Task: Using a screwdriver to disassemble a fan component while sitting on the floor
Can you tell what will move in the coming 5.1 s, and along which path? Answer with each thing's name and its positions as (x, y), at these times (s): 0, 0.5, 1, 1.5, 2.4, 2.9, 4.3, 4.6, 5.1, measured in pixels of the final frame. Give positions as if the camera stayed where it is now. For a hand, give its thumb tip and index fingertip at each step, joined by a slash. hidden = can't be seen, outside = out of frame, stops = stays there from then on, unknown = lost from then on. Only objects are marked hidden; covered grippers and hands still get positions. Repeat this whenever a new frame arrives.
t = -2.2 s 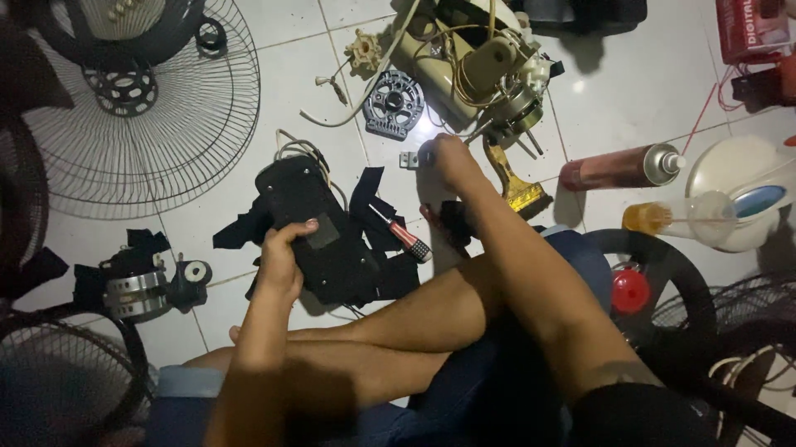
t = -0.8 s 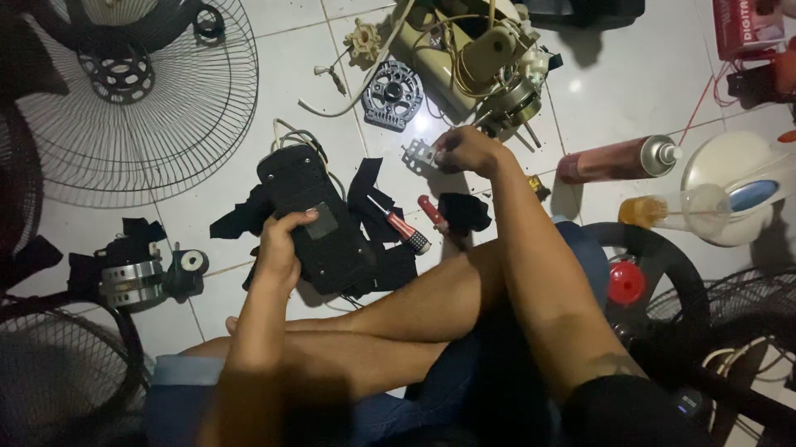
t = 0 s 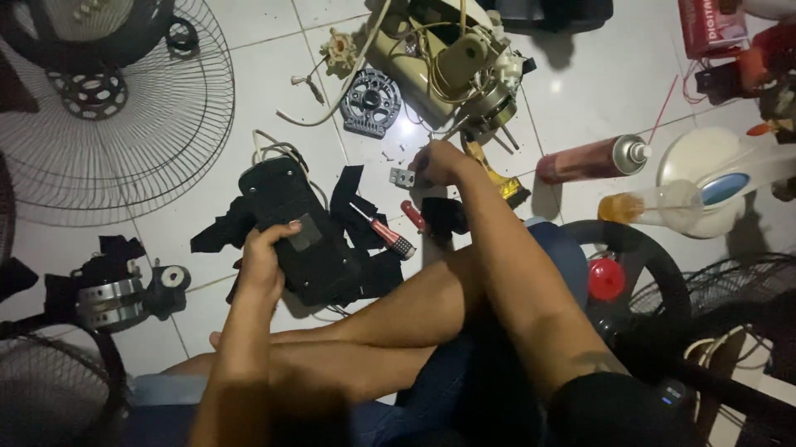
right hand: (420, 180)/(412, 173) (426, 165)/(420, 156) (399, 150)/(398, 147) (390, 155)/(385, 150) (393, 148)/(390, 141) (413, 121)/(402, 123) (401, 151)/(402, 150) (390, 152)/(387, 147) (444, 126)/(443, 132)

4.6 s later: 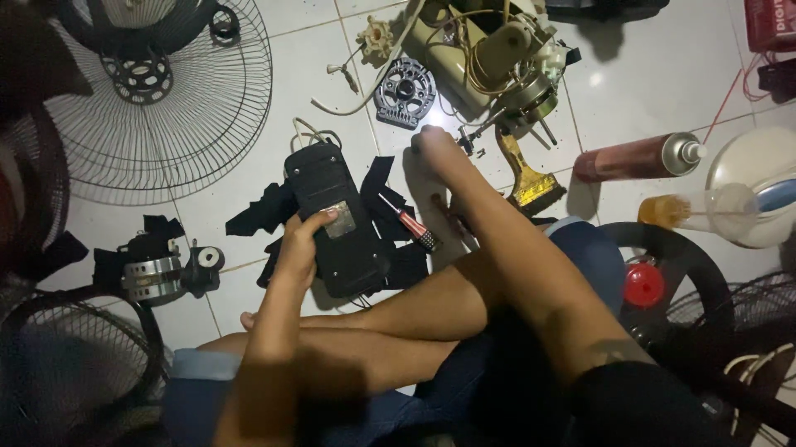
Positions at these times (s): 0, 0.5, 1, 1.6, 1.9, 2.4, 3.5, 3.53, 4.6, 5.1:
small screw: hidden hidden (434, 125) (440, 117) (441, 119) (450, 122) (460, 113) (459, 113) (438, 116) hidden
right hand: (420, 145)/(417, 140) (476, 120)/(475, 126) (440, 114)/(434, 110) (441, 124)/(434, 112) (446, 122)/(433, 115) (450, 128)/(444, 113) (460, 119)/(456, 113) (462, 117)/(457, 112) (437, 132)/(438, 113) (459, 150)/(454, 148)

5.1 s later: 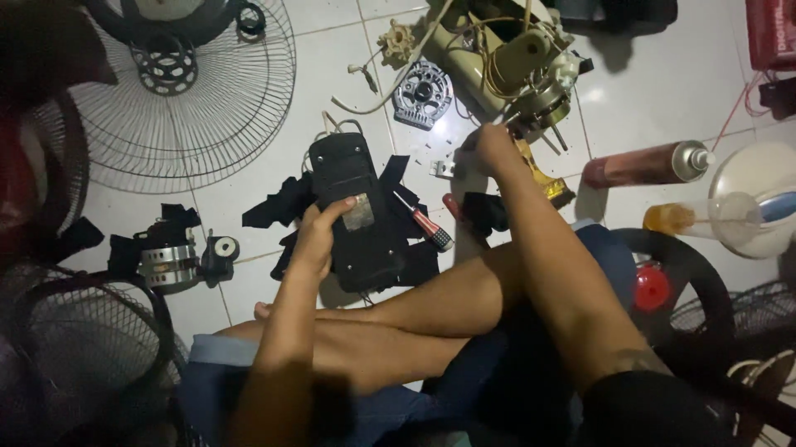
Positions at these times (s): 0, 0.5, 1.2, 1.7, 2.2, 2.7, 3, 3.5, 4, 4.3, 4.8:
right hand: (473, 153)/(467, 151) (490, 142)/(499, 129) (463, 167)/(462, 162) (466, 162)/(461, 158) (466, 165)/(458, 169) (476, 149)/(468, 150) (469, 156)/(464, 153) (456, 139)/(447, 139) (459, 138)/(456, 132) (453, 142)/(450, 140) (452, 173)/(450, 165)

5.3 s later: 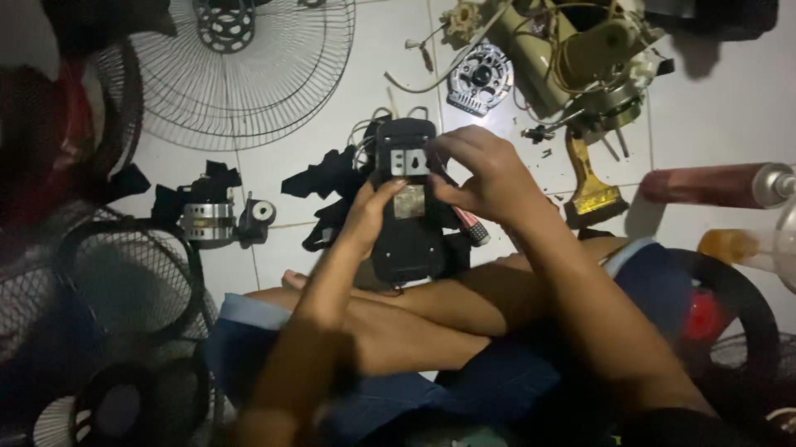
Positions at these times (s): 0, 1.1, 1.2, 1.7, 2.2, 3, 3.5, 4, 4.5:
small metal mounting bracket with keyholes: (413, 163) (388, 151) (390, 151) (398, 152) (399, 152) (394, 151) (392, 153) stops
left hand: (407, 176)/(407, 170) (391, 163)/(390, 158) (396, 165)/(395, 159) (404, 170)/(405, 167) (409, 168)/(407, 165) (411, 160)/(395, 162) (404, 168)/(399, 163) stops
right hand: (426, 172)/(429, 147) (511, 140)/(507, 130) (483, 154)/(477, 143) (458, 125)/(455, 117) (438, 156)/(434, 145) (490, 149)/(487, 149) (497, 147)/(493, 142) (482, 153)/(479, 143) (512, 145)/(514, 135)

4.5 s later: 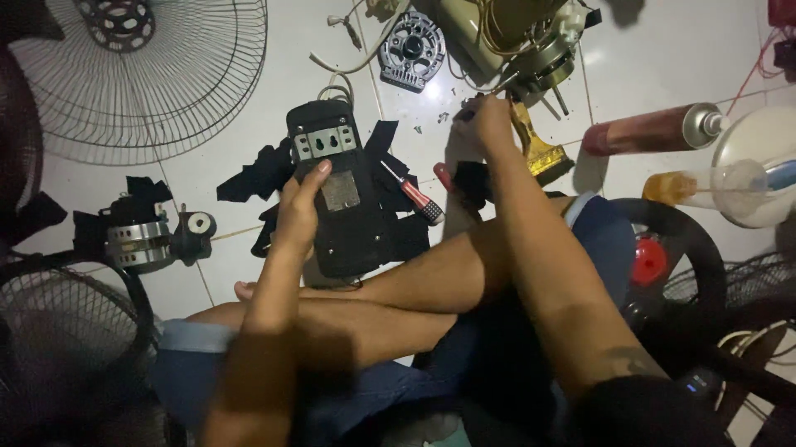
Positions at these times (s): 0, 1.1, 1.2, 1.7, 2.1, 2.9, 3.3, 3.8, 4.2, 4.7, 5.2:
right hand: (459, 118)/(460, 109) (436, 128)/(434, 122) (433, 128)/(430, 123) (438, 115)/(422, 122) (455, 115)/(458, 108) (440, 127)/(434, 126) (443, 135)/(437, 124) (434, 132)/(434, 126) (463, 95)/(467, 92) (458, 100)/(450, 107) (452, 128)/(445, 123)

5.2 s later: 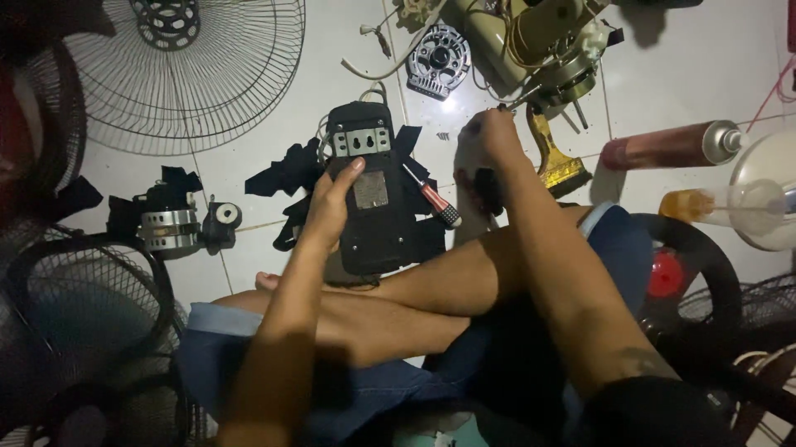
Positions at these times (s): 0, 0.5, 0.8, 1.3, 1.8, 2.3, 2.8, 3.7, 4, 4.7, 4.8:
black plastic fan base housing: (369, 189) (368, 187) (367, 188) (367, 188) (368, 188) (368, 190) (369, 189) (370, 186) (384, 212) (392, 253) (391, 261)
small metal mounting bracket with keyholes: (362, 142) (361, 140) (360, 142) (361, 141) (361, 141) (362, 143) (363, 142) (362, 138) (375, 163) (385, 205) (383, 213)
left hand: (369, 159)/(371, 156) (365, 155)/(362, 152) (357, 158)/(359, 157) (368, 155)/(366, 154) (364, 155)/(369, 155) (366, 158)/(370, 160) (368, 157)/(370, 156) (368, 155)/(362, 143) (374, 175)/(368, 164) (384, 222)/(381, 212) (378, 224)/(377, 212)
right hand: (472, 135)/(466, 130) (471, 131)/(465, 123) (476, 135)/(474, 130) (484, 122)/(470, 124) (479, 128)/(465, 127) (476, 133)/(473, 127) (471, 134)/(467, 128) (442, 123)/(444, 115) (410, 174)/(408, 163) (417, 213)/(423, 211) (412, 217)/(419, 216)

